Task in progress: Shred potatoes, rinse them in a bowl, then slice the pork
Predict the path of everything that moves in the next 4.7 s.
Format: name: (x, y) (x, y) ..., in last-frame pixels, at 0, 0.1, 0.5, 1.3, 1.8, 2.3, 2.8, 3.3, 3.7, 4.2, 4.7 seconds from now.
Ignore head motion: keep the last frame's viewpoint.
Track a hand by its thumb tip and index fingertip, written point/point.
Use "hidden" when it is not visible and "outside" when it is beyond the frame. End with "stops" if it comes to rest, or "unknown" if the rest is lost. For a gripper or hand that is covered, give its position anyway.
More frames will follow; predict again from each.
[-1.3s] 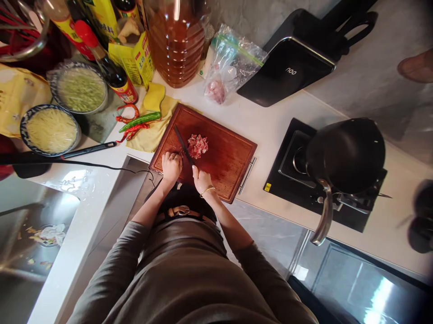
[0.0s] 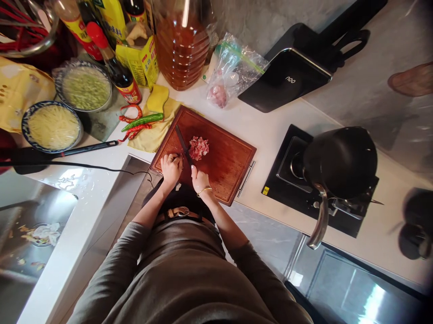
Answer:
cleaver with dark blade: (184, 147) (184, 149) (182, 152) (182, 149) (184, 143) (180, 149) (181, 154) (178, 145) (195, 148) (210, 141) (177, 156)
piece of raw pork: (178, 156) (179, 157) (178, 157) (178, 155) (180, 155) (178, 157) (178, 157) (179, 157) (179, 158) (178, 161) (175, 164)
right hand: (192, 167)/(191, 176) (191, 169)/(192, 178) (191, 173)/(192, 180) (190, 168)/(191, 177) (192, 163)/(192, 172) (190, 170)/(191, 176) (188, 172)/(192, 178) (186, 163)/(190, 171) (205, 158)/(200, 172) (219, 155)/(207, 167) (186, 175)/(190, 181)

